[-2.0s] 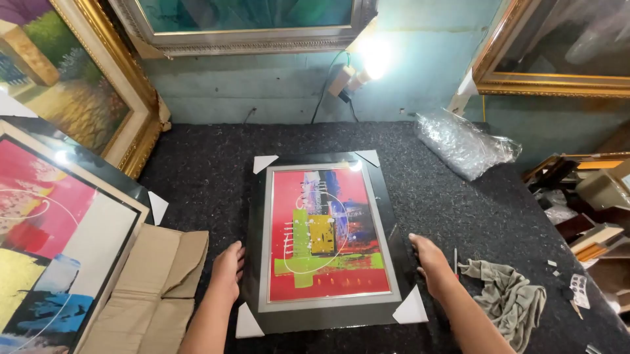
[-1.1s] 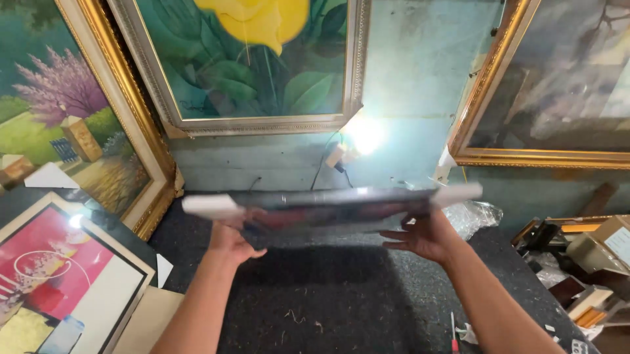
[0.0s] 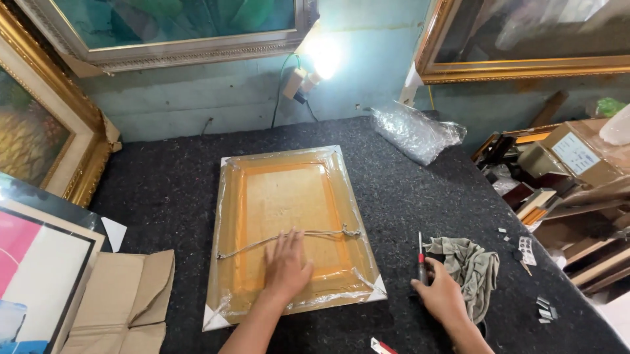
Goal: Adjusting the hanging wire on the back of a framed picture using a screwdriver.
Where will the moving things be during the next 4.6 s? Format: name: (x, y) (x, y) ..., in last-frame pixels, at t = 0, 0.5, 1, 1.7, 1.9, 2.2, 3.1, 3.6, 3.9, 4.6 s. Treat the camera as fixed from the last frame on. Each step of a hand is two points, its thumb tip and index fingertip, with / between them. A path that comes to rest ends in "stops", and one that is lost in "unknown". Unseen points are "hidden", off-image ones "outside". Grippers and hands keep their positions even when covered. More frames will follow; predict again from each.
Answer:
red and clear screwdriver: (421, 261) (411, 260) (412, 262) (360, 277) (356, 270) (379, 269) (396, 252) (391, 251) (389, 247) (385, 243)
hanging wire: (289, 234) (289, 266) (281, 294) (284, 280) stops
left hand: (310, 261)/(303, 230) (332, 266)/(323, 268) (328, 292)/(316, 279) (353, 263)/(354, 258) (348, 259)/(356, 266) (372, 264)/(372, 273) (357, 284)/(353, 261) stops
right hand: (413, 282)/(426, 259) (402, 280)/(410, 260) (397, 289)/(415, 262) (375, 302)/(365, 282) (380, 283)/(376, 272) (406, 257)/(395, 268) (412, 237)/(408, 241) (404, 234)/(402, 238) (401, 232)/(398, 236) (387, 229)/(391, 227)

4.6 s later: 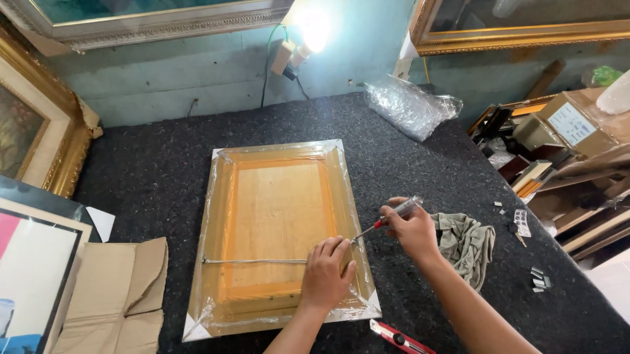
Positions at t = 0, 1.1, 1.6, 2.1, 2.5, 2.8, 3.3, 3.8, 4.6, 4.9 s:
red and clear screwdriver: (381, 222) (372, 217) (369, 218) stops
right hand: (384, 208)/(387, 206) (383, 168)/(375, 190) (363, 189)/(397, 209) (372, 209)/(390, 206) (357, 200)/(374, 202) (357, 186)/(380, 200) (380, 205)/(367, 208) (357, 191)/(377, 197) (365, 217)/(350, 193) (357, 187)/(375, 197)

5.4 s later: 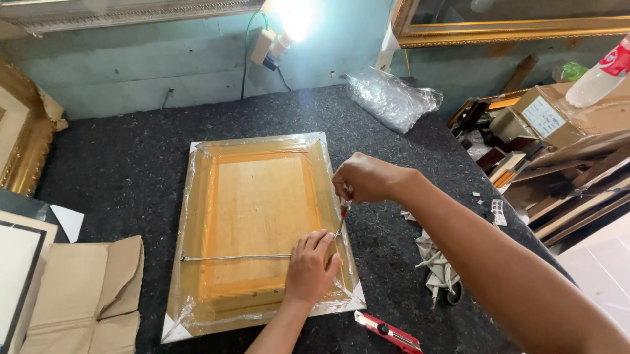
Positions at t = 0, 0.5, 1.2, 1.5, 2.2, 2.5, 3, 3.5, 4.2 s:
right hand: (359, 192)/(354, 201) (358, 182)/(378, 194) (344, 196)/(346, 170) (351, 188)/(346, 174) (350, 171)/(366, 188) (357, 201)/(351, 184) (345, 212)/(336, 171) (352, 206)/(349, 198) (336, 197)/(357, 204)

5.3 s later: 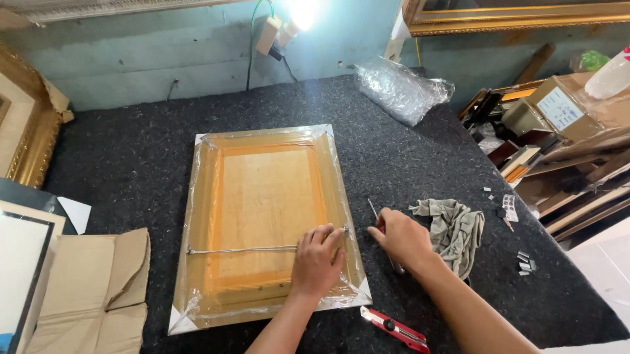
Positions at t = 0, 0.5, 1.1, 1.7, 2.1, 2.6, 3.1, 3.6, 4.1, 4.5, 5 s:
left hand: (342, 248)/(342, 231) (339, 245)/(333, 232) (337, 242)/(332, 238) (333, 240)/(335, 234) (332, 238)/(331, 233) (334, 239)/(332, 233) (336, 243)/(335, 234) stops
right hand: (369, 230)/(382, 231) (347, 221)/(349, 226) (354, 234)/(352, 231) (336, 237)/(350, 236) (335, 234)/(339, 230) (334, 235)/(338, 229) (338, 233)/(338, 236) (339, 236)/(344, 234) (339, 237)/(343, 234) (342, 240)/(345, 234) (343, 240)/(340, 241)

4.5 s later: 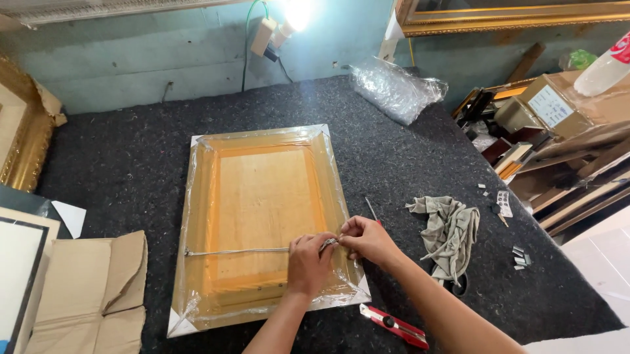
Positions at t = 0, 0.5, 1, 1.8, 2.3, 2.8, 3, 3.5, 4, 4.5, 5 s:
framed abstract picture: (263, 221) (263, 221) (263, 221) (263, 221) (263, 221) (263, 221) (263, 221) (263, 221) (263, 221) (272, 219) (297, 211)
red and clear screwdriver: (376, 218) (376, 218) (376, 218) (376, 218) (376, 218) (376, 218) (376, 218) (376, 218) (376, 218) (381, 228) (388, 200)
hanging wire: (262, 250) (265, 249) (264, 249) (264, 248) (263, 250) (275, 250) (285, 250) (317, 247) (307, 246) stops
small screw: hidden hidden hidden hidden (341, 239) (415, 243) (480, 256) (540, 277) hidden hidden hidden
left hand: (337, 245)/(336, 239) (338, 246)/(337, 239) (337, 243)/(334, 237) (342, 248)/(333, 244) (338, 245)/(331, 244) (342, 250)/(338, 239) (347, 252)/(340, 244) (350, 249)/(342, 239) (289, 255)/(276, 237) (198, 282)/(184, 285) (266, 298)/(241, 288)
right hand: (341, 240)/(343, 235) (341, 241)/(338, 241) (345, 234)/(342, 236) (339, 238)/(341, 242) (347, 241)/(346, 237) (416, 244)/(422, 240) (481, 256)/(484, 257) (545, 280)/(542, 276) (513, 267)/(507, 258) (389, 258)/(393, 232) (395, 224)/(390, 218)

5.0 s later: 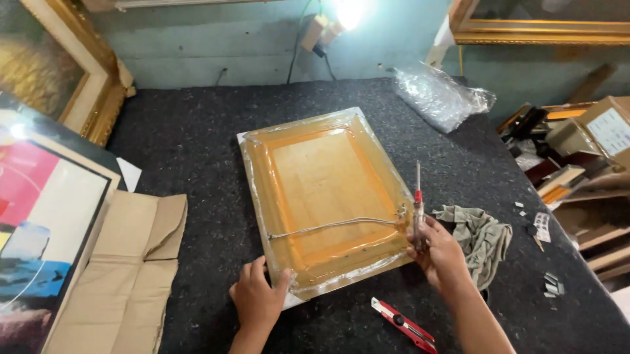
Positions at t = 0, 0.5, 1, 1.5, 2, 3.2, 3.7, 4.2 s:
red and clear screwdriver: (418, 202) (318, 234) (303, 240) (295, 235) (274, 228) (259, 228) (262, 235) (269, 234)
left hand: (287, 273)/(266, 260) (286, 258)/(277, 236) stops
right hand: (422, 224)/(418, 218) (329, 242)/(321, 240) (304, 240)/(302, 242) (300, 239)/(295, 237) (272, 224)/(279, 221) (233, 223)/(259, 216) (242, 234)/(253, 221) (207, 229)/(252, 233)

